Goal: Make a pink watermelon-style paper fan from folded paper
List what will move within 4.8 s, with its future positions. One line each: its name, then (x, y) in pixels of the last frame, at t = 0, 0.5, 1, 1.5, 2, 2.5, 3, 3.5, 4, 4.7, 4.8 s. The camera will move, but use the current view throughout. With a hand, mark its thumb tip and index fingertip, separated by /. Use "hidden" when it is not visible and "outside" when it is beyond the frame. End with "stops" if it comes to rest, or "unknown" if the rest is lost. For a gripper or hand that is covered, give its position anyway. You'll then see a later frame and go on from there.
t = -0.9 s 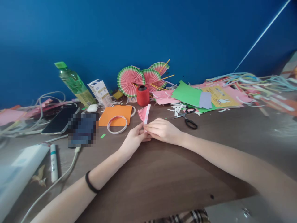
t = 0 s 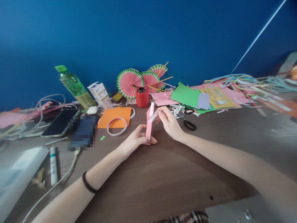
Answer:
pink pleated paper with orange and green edges: (149, 122) (144, 128) (140, 129) (141, 130) (141, 130) (147, 135) (147, 136) (148, 136) stops
white tape backing strip: (154, 116) (148, 125) (162, 103) (170, 108) (172, 109) (173, 110) (173, 110) (173, 110) hidden hidden hidden
left hand: (150, 139)/(151, 129) (143, 125)/(147, 126) (141, 126)/(145, 127) (141, 127)/(145, 126) (141, 126)/(145, 127) (147, 130)/(151, 132) (149, 131)/(152, 133) (151, 132)/(154, 132) (150, 134)/(153, 128) (150, 132)/(152, 131) (150, 132)/(152, 131)
right hand: (159, 112)/(156, 115) (153, 121)/(151, 122) (166, 101)/(165, 104) (173, 109)/(171, 112) (166, 106)/(164, 108) (149, 126)/(147, 130) (149, 129)/(147, 133) (149, 129)/(147, 133) (148, 129)/(144, 129) stops

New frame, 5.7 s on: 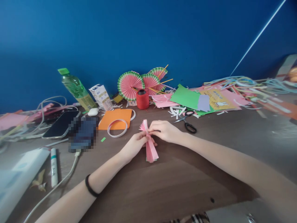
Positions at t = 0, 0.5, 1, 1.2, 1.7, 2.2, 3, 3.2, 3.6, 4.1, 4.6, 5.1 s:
pink pleated paper with orange and green edges: (148, 139) (149, 139) (149, 139) (149, 139) (149, 139) (148, 139) (150, 139) (150, 138) (148, 138) (146, 134) (143, 133) (142, 133)
pink pleated paper with green edges: (163, 100) (163, 100) (163, 100) (163, 100) (163, 100) (163, 100) (163, 100) (163, 100) (163, 100) (163, 100) (159, 97) (173, 76)
white tape backing strip: hidden hidden hidden hidden (146, 125) (146, 125) (145, 125) (146, 124) (153, 119) (182, 101) hidden hidden
left hand: (151, 138)/(154, 137) (150, 138)/(153, 138) (150, 138)/(153, 139) (151, 137)/(153, 138) (151, 137)/(154, 138) (150, 137)/(153, 138) (154, 135)/(155, 136) (154, 136)/(156, 135) (149, 135)/(153, 134) (146, 131)/(147, 131) (144, 131)/(145, 128) (143, 132)/(144, 129)
right hand: (149, 133)/(148, 135) (149, 133)/(150, 135) (150, 132)/(150, 136) (150, 133)/(149, 136) (149, 134)/(149, 135) (150, 134)/(149, 135) (150, 131)/(150, 134) (150, 131)/(151, 134) (157, 116)/(156, 119) (183, 102)/(178, 103) (162, 104)/(160, 104) (183, 66)/(182, 68)

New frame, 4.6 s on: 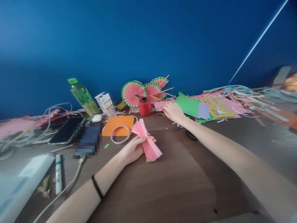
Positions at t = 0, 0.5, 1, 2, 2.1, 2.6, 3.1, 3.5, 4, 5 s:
pink pleated paper with orange and green edges: (146, 140) (145, 140) (135, 131) (131, 132) (126, 128) (122, 119) (128, 130) (137, 137) (140, 139) (142, 142)
pink pleated paper with green edges: (162, 105) (176, 89) (157, 125) (160, 132) (164, 127) (168, 117) (175, 121) (159, 135) (160, 137) (161, 141)
left hand: (148, 138)/(148, 135) (146, 139)/(147, 136) (137, 128)/(139, 126) (139, 127)/(138, 125) (135, 125)/(135, 121) (130, 124)/(125, 119) (131, 121)/(134, 124) (140, 134)/(144, 133) (142, 135)/(145, 135) (144, 137)/(145, 138)
right hand: (164, 111)/(162, 111) (184, 77)/(183, 79) (160, 109)/(159, 108) (159, 112)/(157, 113) (162, 108)/(161, 109) (169, 102)/(167, 102) (164, 106)/(161, 109) (154, 118)/(152, 119) (149, 129)/(145, 121) (152, 139)/(147, 128)

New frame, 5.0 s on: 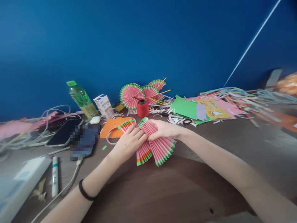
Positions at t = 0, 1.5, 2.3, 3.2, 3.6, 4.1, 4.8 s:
pink pleated paper with orange and green edges: (139, 143) (138, 127) (131, 131) (137, 135) (138, 135) stops
pink pleated paper with green edges: (157, 141) (159, 129) (156, 135) (156, 129) (156, 129) (156, 131) (156, 132)
left hand: (142, 138)/(143, 140) (130, 122)/(134, 125) (129, 125)/(130, 124) (140, 127)/(140, 129) (141, 128)/(141, 131) stops
right hand: (149, 140)/(144, 130) (147, 131)/(149, 125) (143, 136)/(143, 129) (146, 123)/(147, 122) (145, 126)/(146, 122) (145, 126)/(147, 123) (145, 128)/(147, 125)

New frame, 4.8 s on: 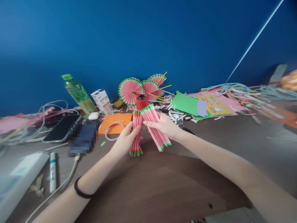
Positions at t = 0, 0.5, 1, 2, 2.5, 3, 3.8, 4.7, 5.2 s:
pink pleated paper with orange and green edges: (136, 133) (137, 135) (138, 136) (138, 140) (138, 140) (139, 141) (139, 140) (138, 136) (139, 137)
pink pleated paper with green edges: (155, 128) (155, 129) (154, 131) (153, 134) (153, 134) (153, 136) (152, 138) (151, 134) (151, 135)
left hand: (142, 126)/(141, 127) (144, 127)/(143, 127) (145, 129)/(144, 128) (145, 131)/(145, 132) (146, 133)/(146, 133) (148, 135)/(146, 133) (148, 134)/(147, 133) (144, 136)/(146, 127) (143, 140)/(147, 128)
right hand: (144, 124)/(146, 120) (143, 126)/(144, 122) (141, 128)/(143, 123) (142, 130)/(143, 125) (141, 130)/(142, 124) (141, 130)/(143, 124) (139, 130)/(140, 126) (146, 136)/(139, 123) (144, 137)/(139, 124)

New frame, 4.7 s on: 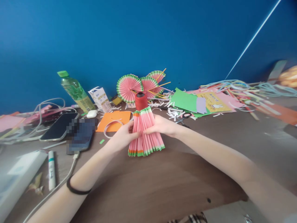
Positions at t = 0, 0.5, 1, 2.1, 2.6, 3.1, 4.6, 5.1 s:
pink pleated paper with orange and green edges: (136, 134) (138, 134) (138, 135) (134, 127) (134, 128) (135, 129) (141, 131) (142, 133)
pink pleated paper with green edges: (150, 131) (150, 133) (149, 132) (146, 126) (146, 128) (147, 129) (146, 131) (147, 133)
left hand: (143, 134)/(144, 124) (142, 137)/(146, 126) (142, 141)/(144, 123) (138, 131)/(138, 119) (137, 133)/(140, 118) (139, 134)/(142, 117) (143, 137)/(148, 129) (150, 136)/(152, 132)
right hand: (144, 134)/(138, 120) (143, 134)/(138, 121) (142, 133)/(138, 121) (143, 124)/(141, 122) (142, 124)/(140, 126) (142, 124)/(140, 125) (140, 126)/(141, 122) (140, 129)/(144, 129)

